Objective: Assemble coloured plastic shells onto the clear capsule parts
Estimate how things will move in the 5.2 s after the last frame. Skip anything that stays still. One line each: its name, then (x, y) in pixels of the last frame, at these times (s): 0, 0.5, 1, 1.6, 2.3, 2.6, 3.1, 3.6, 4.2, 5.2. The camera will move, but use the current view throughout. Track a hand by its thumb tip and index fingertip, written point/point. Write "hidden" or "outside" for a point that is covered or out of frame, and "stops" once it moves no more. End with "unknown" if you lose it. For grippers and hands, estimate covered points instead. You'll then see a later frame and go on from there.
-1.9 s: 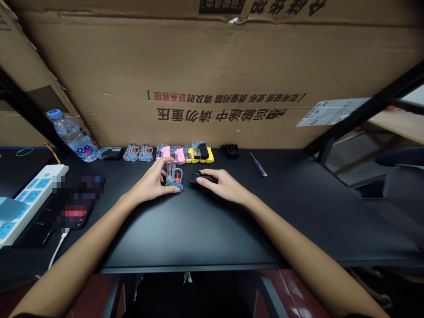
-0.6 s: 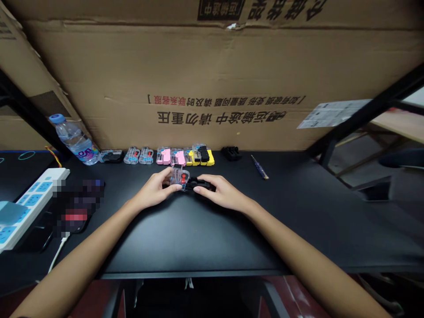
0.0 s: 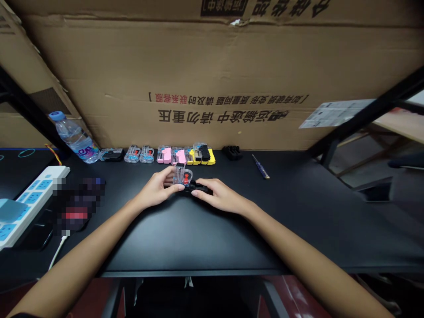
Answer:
clear capsule part with red and blue insides: (182, 176) (182, 177) (182, 176) (184, 176) (183, 175) (184, 176) (184, 178) (188, 184) (185, 174) (190, 165)
black plastic shell: (196, 186) (195, 187) (195, 186) (195, 186) (195, 184) (195, 185) (197, 185) (198, 187) (196, 180) (197, 171)
left hand: (185, 188)/(184, 176) (184, 188)/(184, 177) (186, 190)/(183, 176) (187, 191)/(185, 175) (185, 185)/(184, 173) (186, 186)/(185, 174) (187, 187)/(186, 177) (184, 189)/(189, 183) (186, 188)/(182, 163) (181, 175)/(183, 172)
right hand: (192, 193)/(192, 193) (191, 190)/(193, 191) (192, 188)/(195, 192) (192, 188)/(192, 190) (192, 189)/(191, 185) (191, 189)/(192, 188) (191, 191)/(187, 182) (192, 193)/(186, 184) (196, 183)/(196, 176) (197, 177)/(195, 175)

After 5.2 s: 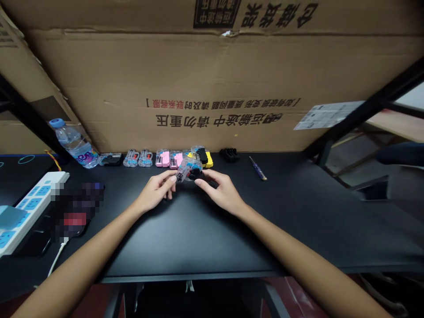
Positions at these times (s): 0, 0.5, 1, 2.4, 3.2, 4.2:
clear capsule part with red and blue insides: (187, 168) (184, 173) (184, 169) (174, 168) (176, 156) (176, 156)
black plastic shell: (195, 174) (191, 177) (193, 173) (182, 171) (185, 156) (185, 156)
left hand: (179, 178)/(181, 175) (187, 187)/(183, 191) (180, 178)/(175, 186) (180, 175)/(176, 186) (178, 183)/(180, 176) (154, 172)/(154, 167)
right hand: (195, 180)/(193, 178) (191, 182)/(191, 185) (194, 177)/(193, 183) (188, 192)/(180, 174) (193, 171)/(187, 160) (228, 153)/(224, 151)

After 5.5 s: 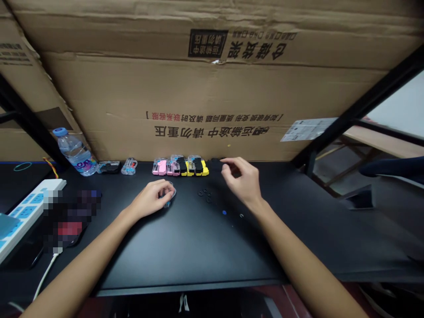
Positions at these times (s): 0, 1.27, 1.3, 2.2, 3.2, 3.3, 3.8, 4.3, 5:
clear capsule part with red and blue insides: (169, 196) (168, 194) (168, 194) (164, 188) (167, 182) stops
black plastic shell: (216, 164) (188, 190) (188, 190) (180, 189) (176, 196) (176, 198) (177, 200) stops
left hand: (172, 192)/(173, 195) (175, 196)/(177, 188) (175, 197)/(178, 189) (177, 190)/(176, 183) (178, 193)/(173, 194) (178, 193)/(172, 196) (179, 194)/(173, 199) (180, 195)/(174, 199) (181, 193)/(176, 200)
right hand: (219, 167)/(215, 166) (210, 171)/(206, 167) (207, 173)/(203, 169) (204, 190)/(200, 189) (193, 197)/(190, 194) (194, 197)/(191, 195) (190, 193)/(186, 194) (188, 196)/(184, 192) (184, 195)/(183, 194)

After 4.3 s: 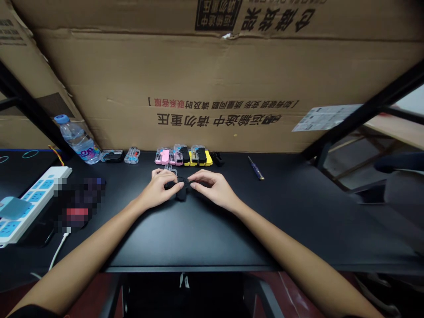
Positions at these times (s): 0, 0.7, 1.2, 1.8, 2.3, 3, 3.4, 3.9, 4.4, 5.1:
left hand: (182, 184)/(177, 188) (184, 182)/(179, 189) (182, 181)/(179, 188) (179, 179)/(178, 179) (181, 188)/(183, 182) (184, 197)/(186, 188) (181, 191)/(186, 189) (190, 199)/(187, 176) stops
right hand: (190, 185)/(186, 181) (187, 184)/(186, 183) (186, 184)/(185, 182) (205, 166)/(203, 167) (203, 181)/(205, 180) (196, 180)/(195, 180) (194, 182)/(193, 182) (196, 182)/(195, 179) (189, 187)/(189, 186) (189, 189)/(193, 184)

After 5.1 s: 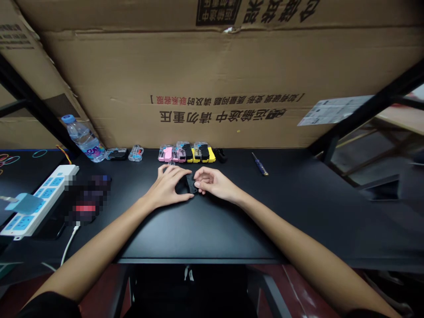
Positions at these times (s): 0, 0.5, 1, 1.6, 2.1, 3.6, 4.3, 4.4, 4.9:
clear capsule part with red and blue insides: (173, 167) (173, 167) (173, 173) (177, 178) (176, 176) (181, 166) stops
black plastic shell: (191, 184) (191, 186) (195, 189) (194, 183) (195, 183) (197, 177) (193, 176) stops
left hand: (193, 195)/(192, 174) (192, 198)/(193, 177) (168, 169)/(173, 162) (182, 197)/(183, 166) (185, 198)/(184, 166) (183, 172)/(182, 171) (185, 178)/(184, 172) stops
right hand: (192, 185)/(196, 181) (195, 184)/(191, 184) (206, 183)/(186, 182) (199, 183)/(191, 178) (193, 178)/(191, 180) (191, 178)/(189, 172) stops

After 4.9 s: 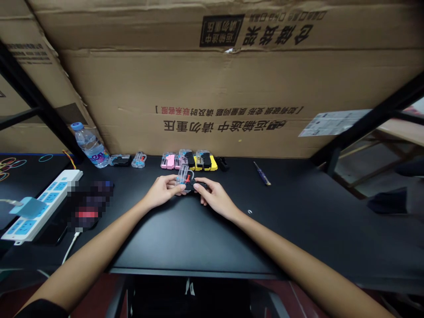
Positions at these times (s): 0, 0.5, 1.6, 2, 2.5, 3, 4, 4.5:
clear capsule part with red and blue insides: (185, 175) (186, 176) (184, 170) (185, 169) (185, 165) (183, 171) (167, 157) (169, 156)
black plastic shell: (193, 186) (194, 186) (194, 178) (193, 178) (197, 168) (190, 174) (174, 159) (176, 157)
left hand: (188, 187)/(186, 182) (187, 186)/(186, 179) (186, 181)/(184, 178) (188, 184)/(185, 182) (185, 180)/(182, 179) (183, 178)/(178, 164) (169, 162)/(164, 157) (169, 164)/(162, 161)
right hand: (193, 185)/(190, 180) (192, 186)/(191, 181) (195, 185)/(194, 182) (195, 182)/(197, 187) (200, 175)/(199, 181) (195, 182)/(194, 195) (192, 186)/(187, 196) (193, 176)/(190, 166)

